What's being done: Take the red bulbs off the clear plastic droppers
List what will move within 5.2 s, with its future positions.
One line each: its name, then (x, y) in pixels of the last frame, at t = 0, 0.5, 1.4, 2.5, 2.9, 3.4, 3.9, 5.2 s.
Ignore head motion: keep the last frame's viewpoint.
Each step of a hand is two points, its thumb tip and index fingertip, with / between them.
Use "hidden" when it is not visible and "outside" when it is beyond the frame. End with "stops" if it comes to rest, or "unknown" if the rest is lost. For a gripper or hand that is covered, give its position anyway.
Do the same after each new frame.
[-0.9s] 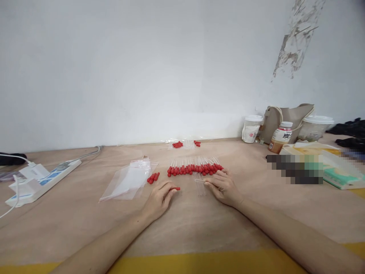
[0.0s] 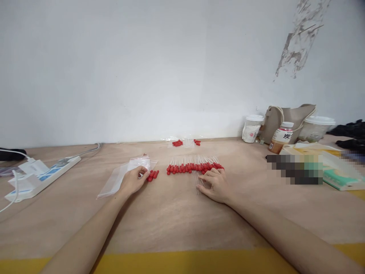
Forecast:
red rubber bulb: hidden hidden (171, 170) (185, 185) (186, 190) (185, 192) (184, 191) (146, 174)
clear dropper tube: hidden hidden (172, 161) (196, 186) (197, 191) (195, 191) (196, 191) (196, 181)
left hand: (149, 172)/(147, 173) (149, 170)/(149, 171) (175, 167)/(175, 168) (184, 190)/(188, 182) (186, 190)/(187, 191) (184, 190)/(184, 194) (182, 189)/(183, 193) (152, 171)/(151, 170)
right hand: (198, 185)/(198, 179) (198, 186)/(199, 177) (202, 180)/(202, 181) (197, 186)/(194, 186) (198, 190)/(196, 191) (198, 191)/(197, 193) (199, 190)/(198, 192) (194, 192)/(194, 181)

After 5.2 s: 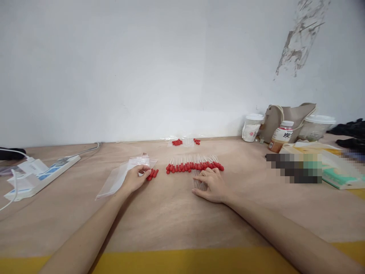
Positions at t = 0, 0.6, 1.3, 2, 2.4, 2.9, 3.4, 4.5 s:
red rubber bulb: hidden (169, 167) (179, 178) (183, 186) (184, 191) (166, 172) (146, 165) hidden
clear dropper tube: hidden hidden (191, 171) (194, 187) (195, 190) (201, 174) (199, 174) hidden
left hand: (151, 170)/(150, 170) (171, 171)/(172, 165) (174, 181)/(180, 177) (186, 187)/(187, 189) (184, 191)/(186, 195) (163, 174)/(167, 172) (147, 166)/(145, 165) (169, 167)/(166, 167)
right hand: (194, 191)/(194, 180) (207, 174)/(204, 174) (202, 182)/(198, 168) (196, 187)/(193, 188) (198, 190)/(196, 192) (207, 176)/(204, 176) (202, 177)/(200, 177) (199, 181)/(199, 175)

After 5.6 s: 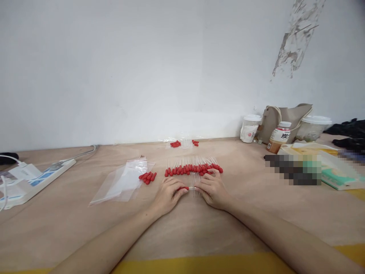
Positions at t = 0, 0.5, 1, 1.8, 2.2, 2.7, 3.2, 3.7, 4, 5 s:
red rubber bulb: (185, 188) (184, 194) (177, 188) (141, 173) (140, 172) hidden hidden hidden hidden hidden
clear dropper tube: (195, 188) (195, 193) (196, 178) (192, 181) (190, 187) hidden hidden hidden hidden hidden
red rubber bulb: hidden hidden hidden hidden hidden hidden (172, 170) (176, 184) (180, 191) (176, 193)
clear dropper tube: hidden hidden hidden hidden hidden hidden (179, 163) (189, 179) (192, 191) (199, 185)
left hand: (187, 190)/(187, 190) (184, 193)/(182, 200) (176, 187)/(178, 189) (148, 170)/(144, 171) (146, 169)/(146, 171) (172, 176)/(169, 175) (178, 167)/(174, 171) (172, 185)/(172, 186) (179, 194)/(180, 188) (174, 192)/(175, 197)
right hand: (197, 188)/(194, 189) (197, 191)/(197, 194) (202, 179)/(200, 180) (187, 190)/(190, 187) (183, 199)/(189, 187) (203, 176)/(205, 178) (205, 176)/(206, 181) (196, 191)/(192, 177) (195, 193)/(192, 191) (206, 186)/(203, 187)

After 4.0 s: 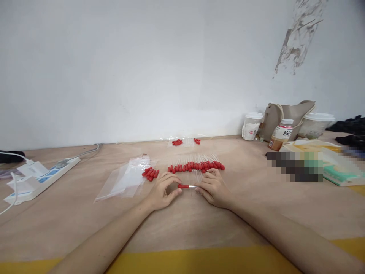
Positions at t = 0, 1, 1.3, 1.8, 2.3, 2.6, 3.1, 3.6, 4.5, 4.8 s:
red rubber bulb: (183, 186) (178, 189) (163, 171) (145, 163) (145, 171) hidden hidden hidden hidden hidden
clear dropper tube: (194, 186) (201, 181) (200, 174) (196, 174) (192, 183) hidden hidden hidden hidden hidden
red rubber bulb: hidden hidden hidden hidden hidden hidden (168, 170) (175, 175) (184, 191) (184, 191)
clear dropper tube: hidden hidden hidden hidden hidden hidden (171, 161) (190, 170) (194, 190) (194, 191)
left hand: (181, 190)/(182, 184) (176, 188)/(178, 192) (164, 173)/(169, 168) (146, 166)/(144, 163) (149, 168)/(149, 168) (148, 166)/(148, 166) (172, 171)/(168, 171) (171, 178)/(171, 178) (185, 192)/(182, 192) (184, 191)/(180, 195)
right hand: (197, 188)/(194, 187) (208, 182)/(205, 183) (207, 175)/(205, 176) (195, 175)/(193, 178) (189, 192)/(191, 183) (194, 178)/(195, 176) (207, 172)/(205, 174) (201, 180)/(203, 162) (196, 189)/(195, 191) (198, 189)/(198, 192)

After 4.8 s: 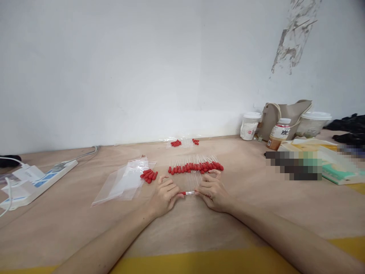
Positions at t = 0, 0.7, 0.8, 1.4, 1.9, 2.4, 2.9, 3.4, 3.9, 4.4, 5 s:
red rubber bulb: (182, 193) (155, 165) (148, 162) (146, 171) hidden hidden hidden hidden hidden hidden hidden
clear dropper tube: (193, 193) (198, 172) (197, 173) (188, 183) hidden hidden hidden hidden hidden hidden hidden
red rubber bulb: hidden hidden hidden hidden hidden hidden (165, 170) (176, 186) (180, 189) (179, 191) (144, 162)
clear dropper tube: hidden hidden hidden hidden hidden hidden (172, 162) (190, 186) (191, 189) (192, 191) (197, 171)
left hand: (183, 193)/(179, 197) (154, 167)/(158, 164) (146, 165)/(152, 160) (155, 171)/(155, 171) (156, 173)/(155, 171) (173, 165)/(167, 168) (167, 167)/(166, 168) (179, 187)/(176, 187) (184, 190)/(181, 190) (179, 190)/(176, 193) (143, 166)/(144, 160)
right hand: (197, 191)/(197, 194) (204, 173)/(202, 174) (200, 173)/(197, 174) (181, 190)/(187, 187) (188, 179)/(190, 175) (205, 178)/(203, 177) (205, 177)/(203, 168) (195, 191)/(191, 180) (195, 188)/(194, 190) (199, 188)/(199, 191) (203, 173)/(200, 173)

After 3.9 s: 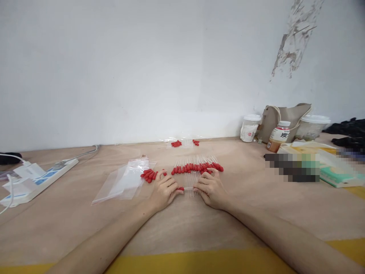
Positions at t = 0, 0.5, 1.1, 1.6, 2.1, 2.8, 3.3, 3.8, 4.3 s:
red rubber bulb: (180, 189) (179, 191) (144, 162) (141, 169) (141, 173) hidden hidden hidden hidden
clear dropper tube: (191, 190) (192, 191) (198, 171) (187, 178) (186, 187) hidden hidden hidden hidden
red rubber bulb: hidden hidden hidden (173, 172) (173, 172) (173, 172) (171, 171) (181, 183) (184, 189)
clear dropper tube: hidden hidden hidden hidden hidden (176, 163) (178, 162) (194, 183) (195, 190)
left hand: (184, 190)/(181, 190) (179, 189)/(176, 193) (144, 165)/(144, 159) (143, 169)/(141, 169) (141, 169)/(141, 171) (172, 176)/(169, 173) (168, 175)/(168, 175) (175, 184)/(177, 184) (183, 191)/(186, 188)
right hand: (195, 188)/(194, 190) (199, 188)/(199, 191) (203, 173)/(200, 173) (185, 182)/(185, 185) (175, 197)/(184, 190) (208, 173)/(207, 176) (207, 176)/(205, 176) (199, 187)/(195, 176) (197, 189)/(195, 189)

